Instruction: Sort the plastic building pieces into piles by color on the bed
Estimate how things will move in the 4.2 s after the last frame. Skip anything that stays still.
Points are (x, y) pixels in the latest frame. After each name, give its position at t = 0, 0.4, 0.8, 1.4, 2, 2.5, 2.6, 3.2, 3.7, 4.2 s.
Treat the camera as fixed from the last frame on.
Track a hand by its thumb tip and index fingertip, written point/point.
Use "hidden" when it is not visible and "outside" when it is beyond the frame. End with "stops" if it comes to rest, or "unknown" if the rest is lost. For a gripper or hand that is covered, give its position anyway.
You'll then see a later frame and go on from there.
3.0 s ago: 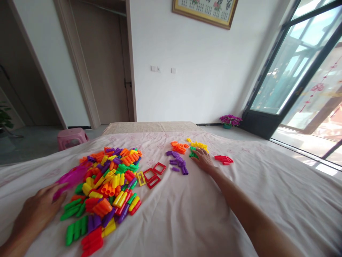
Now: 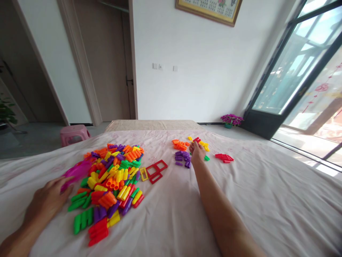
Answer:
purple tube piece: (137, 175) (137, 175) (137, 175) (139, 175) (179, 153) (177, 154) (177, 154) hidden hidden hidden
yellow single tube piece: (137, 197) (137, 197) (137, 197) (137, 197) (137, 197) (137, 197) (137, 197) (139, 185) (193, 142) hidden
right hand: (195, 138)/(195, 144) (209, 145)/(209, 146) (156, 157)/(157, 155) (138, 178)/(137, 175) (180, 155)/(178, 155) (146, 182)/(143, 180) (141, 192)/(138, 188) (144, 188)/(143, 182) (192, 143)/(194, 144) (182, 148)/(182, 144)

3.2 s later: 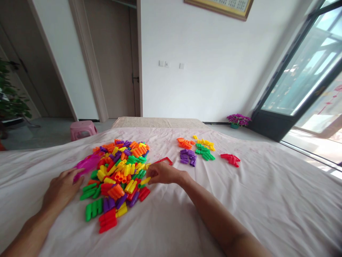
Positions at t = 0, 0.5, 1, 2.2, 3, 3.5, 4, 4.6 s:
yellow single tube piece: (145, 181) (199, 141) hidden hidden hidden hidden hidden hidden
yellow tube piece: hidden hidden hidden (141, 170) (147, 160) (200, 142) hidden hidden
right hand: (150, 183)/(149, 178) (198, 142)/(199, 143) (187, 147)/(187, 143) (140, 177)/(138, 169) (151, 162)/(150, 160) (198, 142)/(199, 143) (184, 146)/(183, 143) (151, 181)/(147, 165)

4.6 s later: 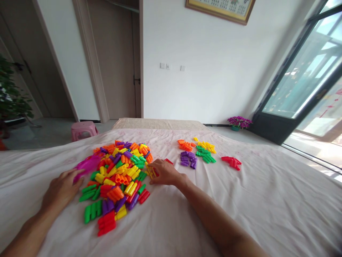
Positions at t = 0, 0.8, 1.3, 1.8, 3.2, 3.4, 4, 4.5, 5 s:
yellow window frame piece: (152, 172) (149, 173) (151, 171) (172, 146) hidden hidden hidden hidden hidden
yellow tube piece: hidden hidden hidden (145, 169) (148, 168) (148, 167) (187, 143) hidden hidden
right hand: (151, 183)/(147, 167) (152, 170)/(148, 165) (150, 174)/(151, 171) (171, 148)/(172, 151) (146, 169)/(146, 168) (145, 170)/(146, 170) (185, 144)/(187, 144) (188, 148)/(189, 144) (158, 164)/(152, 160)

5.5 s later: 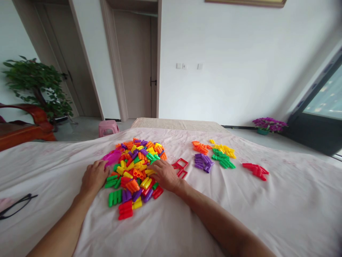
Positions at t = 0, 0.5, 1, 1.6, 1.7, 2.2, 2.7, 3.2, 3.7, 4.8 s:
yellow tube piece: (150, 172) (169, 154) (225, 147) hidden hidden hidden hidden hidden hidden hidden
green tube block: hidden (157, 174) (157, 174) (157, 174) (157, 174) (157, 174) (158, 177) (160, 177) (170, 161) (213, 148)
right hand: (150, 175)/(146, 170) (167, 156)/(166, 153) (223, 146)/(226, 149) (197, 151)/(195, 147) (187, 153)/(184, 149) (159, 177)/(154, 172) (162, 181)/(157, 178) (162, 182)/(159, 173) (171, 165)/(170, 163) (212, 147)/(211, 146)

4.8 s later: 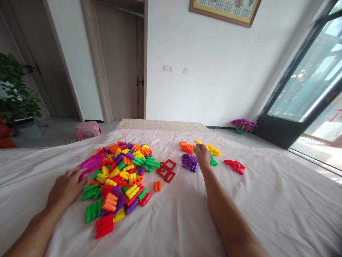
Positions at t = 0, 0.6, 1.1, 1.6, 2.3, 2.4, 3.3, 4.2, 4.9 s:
green tube block: (154, 164) (154, 164) (157, 157) (167, 160) (207, 153) hidden hidden hidden hidden
small green tube block: hidden hidden hidden (161, 157) (161, 157) (161, 157) (161, 157) (205, 150) hidden
right hand: (198, 147)/(196, 146) (162, 157)/(160, 154) (161, 161)/(159, 158) (165, 161)/(165, 155) (206, 149)/(207, 146) (203, 149)/(203, 145) (160, 162)/(158, 166) (201, 149)/(197, 150) (150, 175)/(148, 164)

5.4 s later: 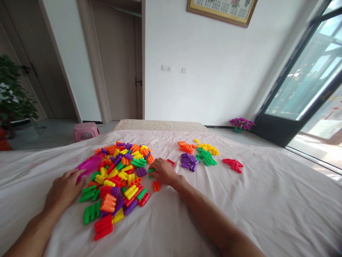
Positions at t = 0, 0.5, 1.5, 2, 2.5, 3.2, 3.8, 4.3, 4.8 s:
green tube block: (152, 171) (194, 145) hidden hidden hidden hidden hidden hidden hidden
orange double tube block: (157, 186) (157, 186) (156, 185) (180, 149) (189, 146) hidden hidden hidden hidden
orange tube block: (150, 160) (150, 160) (150, 160) (150, 160) (150, 160) (150, 160) (161, 150) (186, 145) hidden
right hand: (150, 173)/(149, 170) (195, 145)/(194, 143) (160, 194)/(155, 183) (177, 154)/(176, 152) (188, 147)/(191, 141) (154, 161)/(153, 153) (159, 153)/(161, 152) (181, 145)/(181, 143) (146, 166)/(145, 162)

